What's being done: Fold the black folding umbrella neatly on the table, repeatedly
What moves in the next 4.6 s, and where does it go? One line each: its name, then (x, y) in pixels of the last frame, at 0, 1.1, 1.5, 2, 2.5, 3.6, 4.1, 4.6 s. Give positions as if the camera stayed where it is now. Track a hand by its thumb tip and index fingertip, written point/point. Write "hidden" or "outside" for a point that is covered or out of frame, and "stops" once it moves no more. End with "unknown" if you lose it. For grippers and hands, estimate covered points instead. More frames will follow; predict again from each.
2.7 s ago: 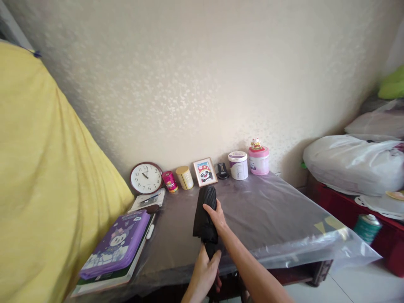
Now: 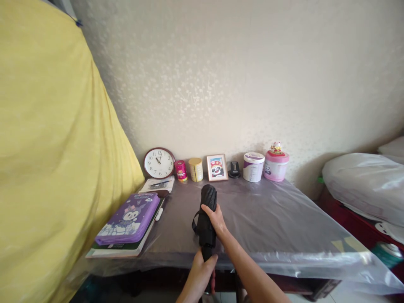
black folding umbrella: (206, 226) (205, 228) (206, 228) (204, 230) (206, 229) (193, 230) (192, 230) (196, 228)
left hand: (218, 251)/(213, 249) (215, 252)/(211, 254) (218, 255)/(205, 242) (215, 254)/(198, 239) (213, 229)/(206, 220) (197, 228)/(199, 224) (198, 233)/(191, 216) (198, 237)/(191, 219)
right hand: (203, 205)/(209, 204) (205, 203)/(206, 203) (203, 205)/(208, 203) (201, 206)/(208, 204) (202, 206)/(208, 203) (197, 211)/(199, 214) (195, 215)/(195, 217) (192, 220)/(193, 223)

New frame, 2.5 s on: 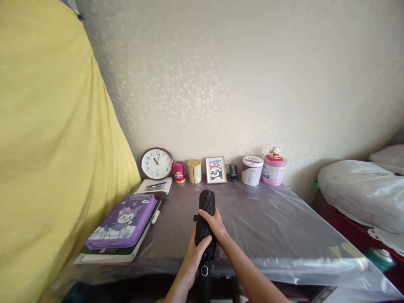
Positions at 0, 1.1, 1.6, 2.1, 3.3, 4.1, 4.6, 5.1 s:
black folding umbrella: (205, 233) (191, 235) (191, 234) (194, 232) (198, 232) (196, 234) (195, 235) (197, 233)
left hand: (213, 233)/(205, 224) (196, 232)/(197, 228) (196, 237)/(189, 219) (196, 242)/(189, 222) (197, 239)/(193, 221) (191, 258)/(188, 231) stops
right hand: (201, 210)/(207, 206) (196, 215)/(198, 217) (194, 218)/(194, 221) (191, 224)/(192, 227) (198, 208)/(198, 213) (204, 213)/(203, 210) (193, 224)/(187, 222) (215, 215)/(207, 214)

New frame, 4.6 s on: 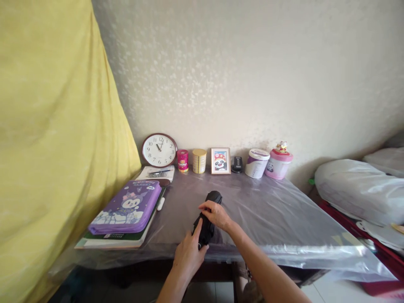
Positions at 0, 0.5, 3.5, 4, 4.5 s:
black folding umbrella: (206, 223) (208, 221) (233, 211) (230, 210) (215, 209)
left hand: (204, 244)/(200, 219) (203, 245)/(197, 219) (216, 241)/(204, 255) (219, 241)/(211, 256) (215, 239)/(210, 237)
right hand: (204, 212)/(197, 210) (226, 204)/(218, 203) unknown

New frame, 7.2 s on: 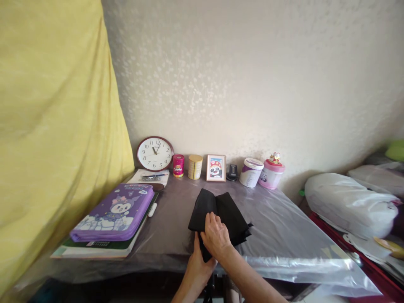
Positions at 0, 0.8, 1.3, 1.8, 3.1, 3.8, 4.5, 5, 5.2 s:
left hand: (217, 257)/(196, 232) (210, 255)/(199, 240) (211, 253)/(211, 235) (212, 255)/(210, 235) (213, 256)/(211, 231) stops
right hand: (205, 230)/(206, 216) (198, 228)/(195, 233) (201, 226)/(196, 229) unknown

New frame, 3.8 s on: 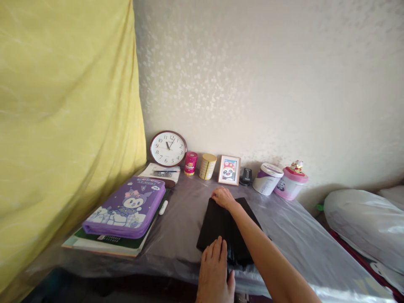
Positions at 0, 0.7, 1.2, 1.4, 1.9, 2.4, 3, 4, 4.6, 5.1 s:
left hand: (230, 270)/(226, 242) (230, 270)/(226, 241) (230, 270)/(226, 242) (231, 270)/(226, 242) (230, 270)/(225, 242) (236, 271)/(225, 241) (226, 270)/(222, 240) (226, 269)/(221, 246) (225, 266)/(221, 252) (230, 266)/(230, 246)
right hand: (214, 196)/(212, 198) (214, 197)/(212, 198) (214, 197)/(213, 199) (213, 197)/(213, 199) (212, 197)/(212, 200) (211, 197)/(211, 199) (226, 199)/(226, 194) (222, 217)/(220, 211) (210, 224)/(209, 217) (213, 228)/(207, 228)

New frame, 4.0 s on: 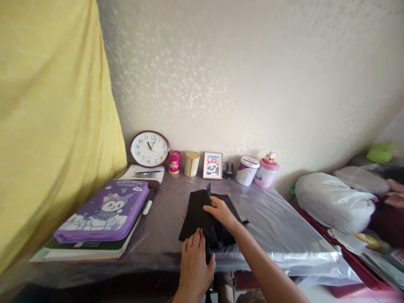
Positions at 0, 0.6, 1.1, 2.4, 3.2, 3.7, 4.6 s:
right hand: (203, 207)/(202, 203) (194, 215)/(193, 210) (196, 219)/(191, 219) (190, 223)/(186, 230) (225, 211)/(226, 213) (220, 202)/(218, 201) (195, 204)/(196, 197)

